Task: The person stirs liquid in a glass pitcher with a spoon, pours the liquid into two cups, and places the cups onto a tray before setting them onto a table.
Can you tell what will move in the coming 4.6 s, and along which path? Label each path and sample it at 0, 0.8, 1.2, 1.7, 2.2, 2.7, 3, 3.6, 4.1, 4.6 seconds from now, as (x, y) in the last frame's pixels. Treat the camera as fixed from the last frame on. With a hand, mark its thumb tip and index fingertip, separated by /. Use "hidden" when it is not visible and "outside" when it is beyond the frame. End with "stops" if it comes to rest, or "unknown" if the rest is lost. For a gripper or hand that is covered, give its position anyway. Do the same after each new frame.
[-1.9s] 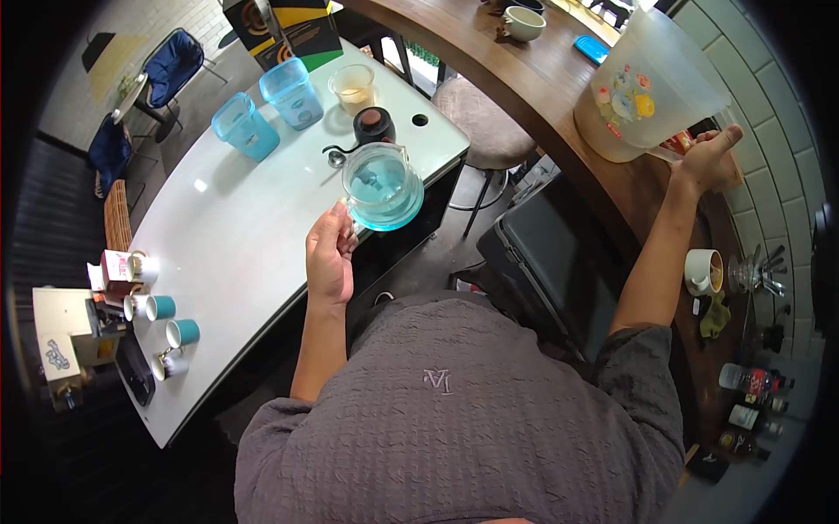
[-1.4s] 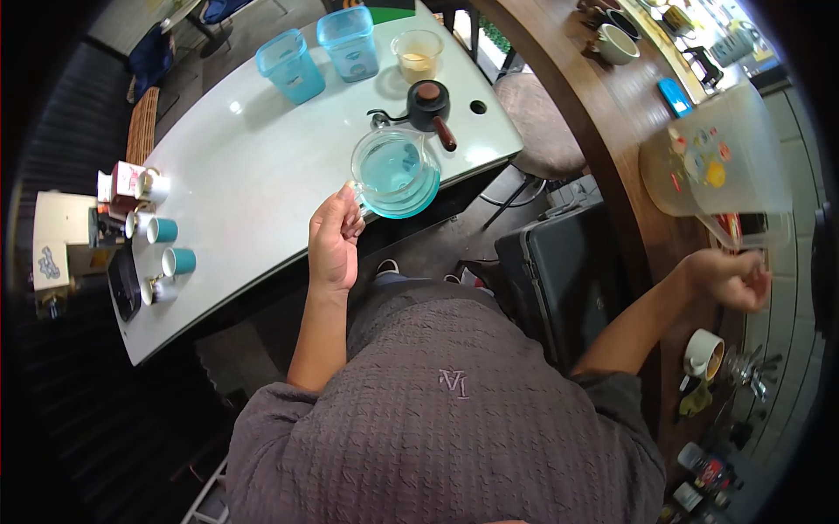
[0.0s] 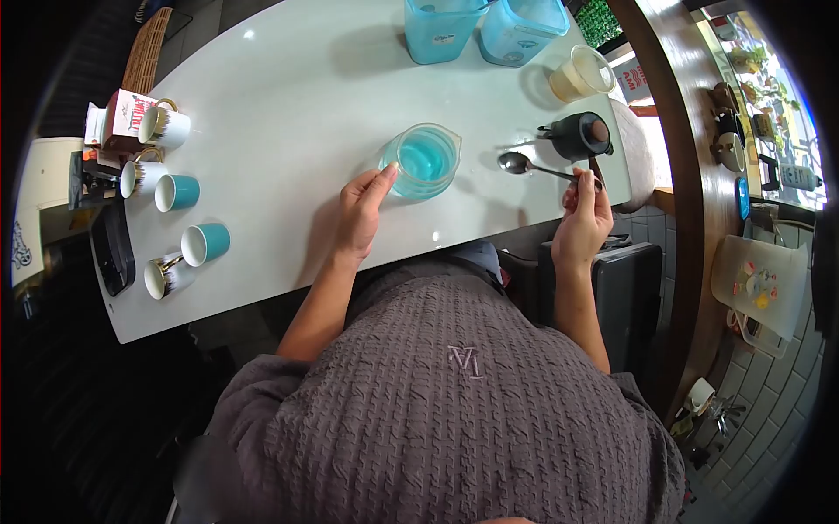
metal spoon: (544, 170) (432, 151) (408, 160) (406, 155) (404, 157) (408, 157) (419, 144) (416, 155) (420, 151) (456, 173)
right hand: (590, 175)/(575, 171) (444, 157)/(440, 149) (430, 152)/(427, 148) (424, 152)/(422, 145) (420, 157)/(418, 150) (423, 158)/(422, 152) (427, 147)/(426, 140) (425, 158)/(425, 151) (428, 153)/(432, 150) (471, 200)/(468, 184)

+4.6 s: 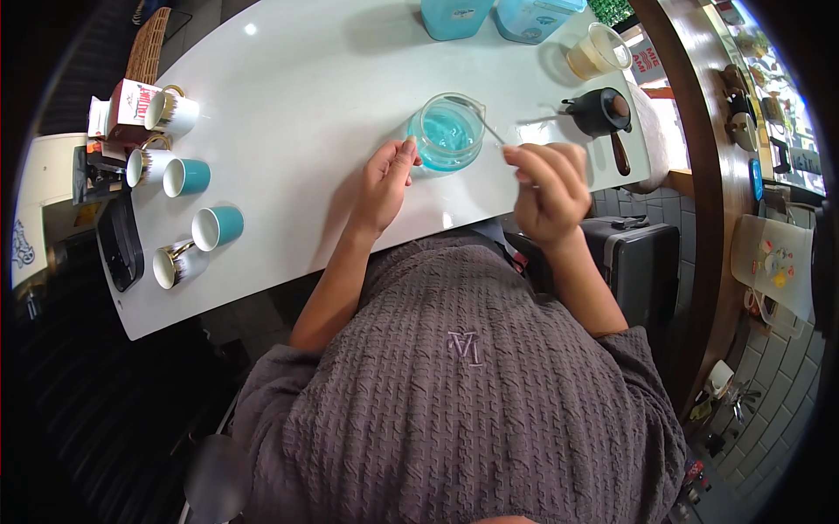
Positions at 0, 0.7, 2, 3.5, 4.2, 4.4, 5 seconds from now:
glass pitcher: (447, 132) (447, 133) (468, 123) (483, 123) (485, 110) (457, 99) (468, 106)
metal spoon: (494, 134) (531, 151) (557, 133) stops
left hand: (409, 141)/(420, 162) (426, 160)/(422, 164) (472, 181)/(468, 168) (379, 149)/(381, 152) (367, 163)/(368, 166) (361, 164)/(364, 169) (348, 168)/(350, 176)
right hand: (506, 165)/(506, 146) (548, 175)/(551, 165) (561, 159)/(565, 156) (494, 164)/(526, 139) (518, 97)/(524, 77) (499, 84)/(500, 61) (510, 89)/(503, 67)

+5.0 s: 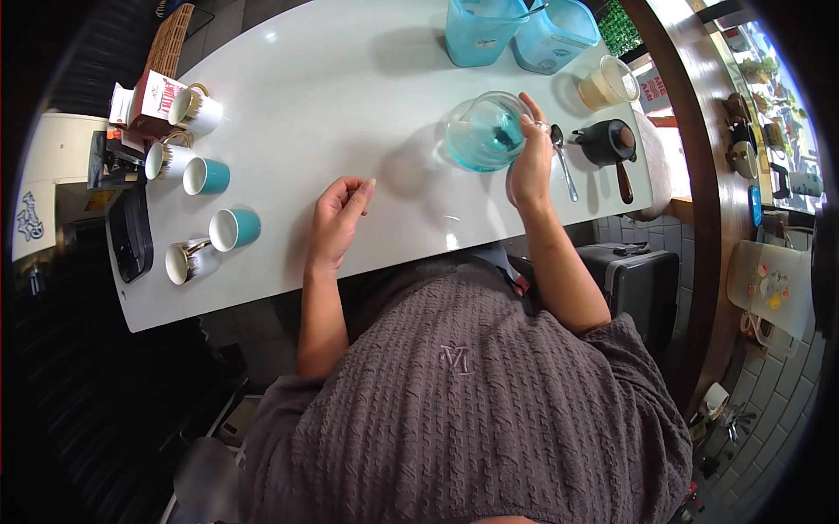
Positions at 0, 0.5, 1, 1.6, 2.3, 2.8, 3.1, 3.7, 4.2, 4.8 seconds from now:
glass pitcher: (486, 132) (463, 139) (454, 127) (499, 131) (527, 98) (552, 52) (527, 33) (507, 35) (492, 45) (468, 51)
teal cup with white inside: (235, 229) (235, 229) (235, 229) (230, 228) (323, 160) (416, 136) (432, 145) (432, 143) (426, 143) (420, 143)
left hand: (371, 183)/(372, 191) (336, 189)/(336, 193) (255, 227)/(222, 264) (244, 210)/(220, 227) (359, 177)/(316, 139) (443, 177)/(398, 96) (457, 184)/(413, 105) (463, 185)/(410, 104) unknown
right hand: (526, 119)/(520, 97) (502, 116)/(492, 95) (494, 102)/(486, 80) (539, 106)/(527, 88) (577, 69)/(551, 51) (588, 10)/outside outside outside (505, 4)/outside (475, 22)/outside

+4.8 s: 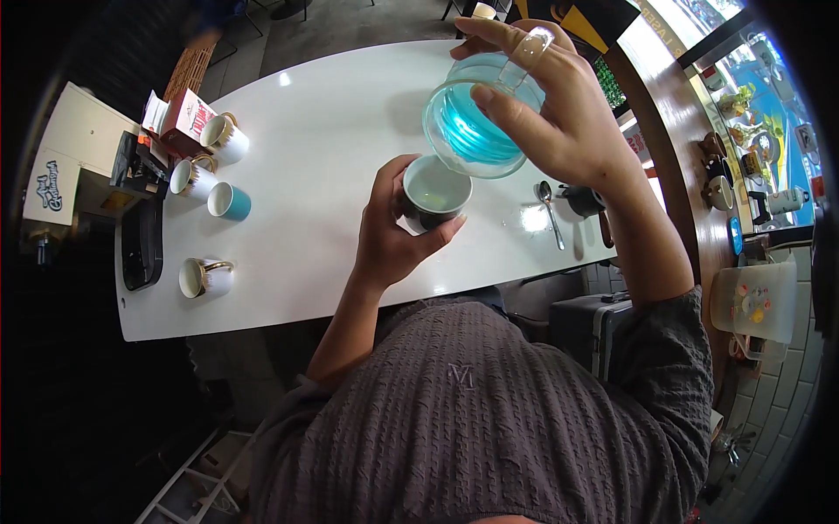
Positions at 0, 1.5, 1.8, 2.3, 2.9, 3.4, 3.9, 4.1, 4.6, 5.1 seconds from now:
glass pitcher: (480, 119) (490, 119) (495, 118) (497, 119) (494, 130) (501, 141) (494, 138) (487, 138) stops
teal cup with white inside: (435, 190) (449, 194) (453, 193) (453, 193) (449, 198) (452, 204) (444, 204) stops
left hand: (457, 222)/(419, 159) (470, 230)/(437, 159) (475, 226)/(440, 158) (475, 227)/(440, 158) (471, 229)/(433, 161) (474, 236)/(435, 167) unknown
right hand: (487, 100)/(464, 20) (494, 109)/(480, 34) (497, 109)/(477, 21) (501, 109)/(486, 25) (497, 119)/(486, 36) (511, 142)/(495, 31) (506, 143)/(487, 26) (500, 139)/(481, 28) (490, 136)/(476, 30) (498, 134)/(480, 29)

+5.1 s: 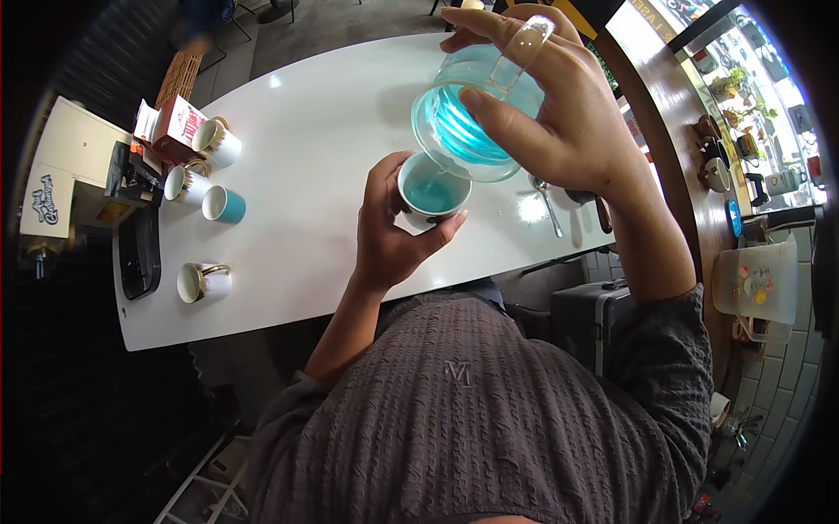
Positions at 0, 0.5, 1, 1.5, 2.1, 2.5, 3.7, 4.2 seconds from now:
glass pitcher: (473, 117) (477, 122) (480, 127) (486, 130) (499, 136) (507, 137) (533, 156) (535, 151)
teal cup with white inside: (434, 187) (436, 189) (435, 192) (438, 192) (445, 195) (449, 196) (462, 207) (464, 202)
left hand: (458, 218)/(415, 154) (461, 222)/(416, 156) (460, 226)/(415, 159) (463, 226)/(418, 160) (468, 229)/(428, 163) (473, 229)/(433, 163) (483, 239)/(448, 176) (485, 237)/(450, 171)
right hand: (485, 116)/(462, 14) (486, 122)/(463, 14) (490, 130)/(467, 14) (495, 132)/(478, 19) (507, 134)/(492, 22) (513, 136)/(498, 23) (542, 153)/(534, 37) (541, 137)/(518, 37)

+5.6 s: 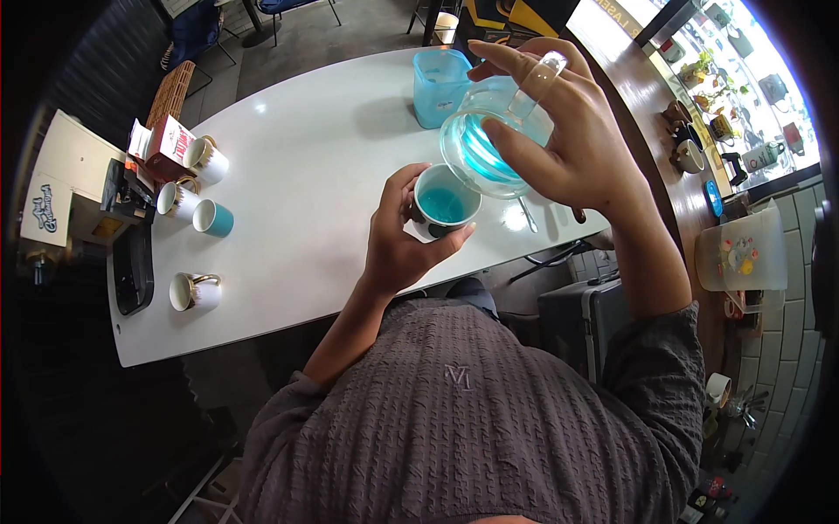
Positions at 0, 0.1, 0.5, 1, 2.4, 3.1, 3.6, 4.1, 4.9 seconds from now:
glass pitcher: hidden hidden (498, 145) (498, 142) (490, 137) (495, 140) (473, 180) stops
teal cup with white inside: (446, 199) (447, 201) (448, 202) (449, 199) (446, 194) (415, 188) (333, 173) (326, 154) (327, 150)
left hand: (462, 231)/(430, 167) (464, 233)/(432, 169) (465, 234)/(434, 170) (469, 231)/(436, 169) (466, 225)/(431, 164) (441, 215)/(400, 164) (356, 182)/(321, 162) (349, 160)/(312, 148) (314, 166)/(268, 167)

